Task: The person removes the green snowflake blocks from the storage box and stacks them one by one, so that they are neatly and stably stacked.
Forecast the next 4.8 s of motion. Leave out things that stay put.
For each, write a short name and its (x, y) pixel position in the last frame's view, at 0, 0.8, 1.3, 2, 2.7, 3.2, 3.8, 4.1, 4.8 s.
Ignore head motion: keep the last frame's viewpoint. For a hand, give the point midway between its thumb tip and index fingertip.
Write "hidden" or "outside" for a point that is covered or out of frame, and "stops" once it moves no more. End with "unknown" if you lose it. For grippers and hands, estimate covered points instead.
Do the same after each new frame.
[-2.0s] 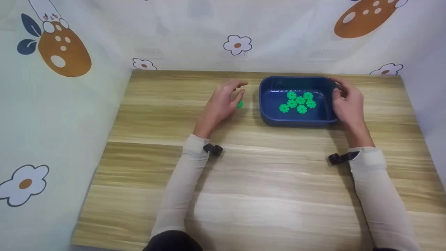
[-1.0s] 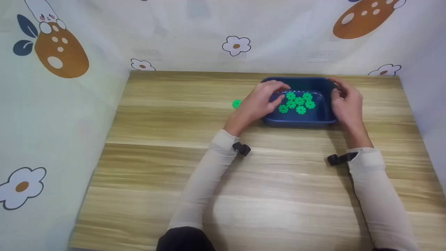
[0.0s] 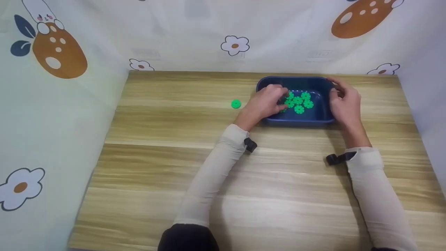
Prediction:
green snowflake block: (283, 110) (283, 107) (281, 107) (283, 103) (285, 93) (281, 91) (263, 90) (252, 91) (236, 96)
left hand: (285, 105) (282, 110) (281, 111) (284, 107) (287, 98) (283, 96) (264, 94) (252, 94) (236, 99)

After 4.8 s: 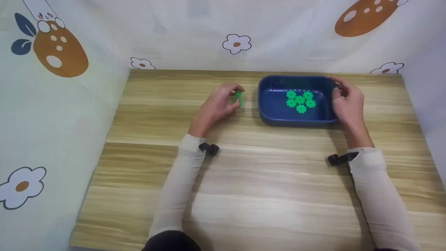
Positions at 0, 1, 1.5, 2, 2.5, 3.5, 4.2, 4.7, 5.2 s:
left hand: (238, 98) (236, 106) (238, 106) (237, 106) (243, 101) (269, 91) (288, 94) (295, 96) (295, 101)

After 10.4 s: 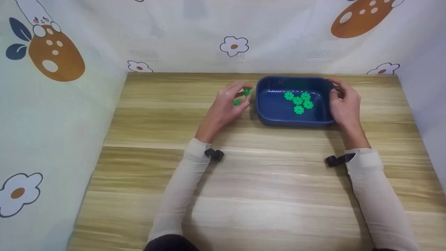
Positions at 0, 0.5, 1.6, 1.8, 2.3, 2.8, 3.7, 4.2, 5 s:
green snowflake block: (247, 91) (238, 97) (235, 103) stops
left hand: (247, 94) (240, 98) (236, 104) (235, 103) (235, 103) (235, 103) (244, 99) (258, 97) (278, 97)

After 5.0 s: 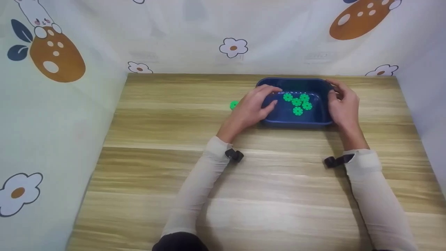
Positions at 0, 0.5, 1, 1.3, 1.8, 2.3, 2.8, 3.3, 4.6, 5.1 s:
green snowflake block: (298, 111) (298, 111) (298, 111) (298, 111) (298, 111) (297, 111) (296, 110) (295, 109) (284, 104) (278, 103)
left hand: (277, 99) (288, 100) (297, 105) (300, 106) (299, 112) (298, 115) (298, 113) (295, 113) (286, 108) (279, 106)

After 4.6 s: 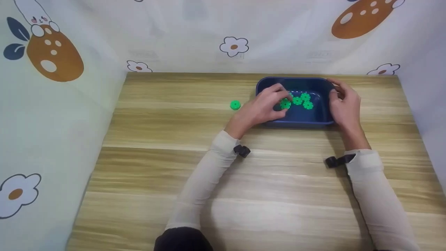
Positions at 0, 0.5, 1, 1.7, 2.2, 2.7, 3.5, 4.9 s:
green snowflake block: (285, 104) (279, 102) (267, 98) (253, 93) (246, 93) (237, 96) (236, 102) (236, 104)
left hand: (287, 108) (280, 106) (268, 102) (253, 97) (245, 96) (237, 98) (236, 105) (236, 106)

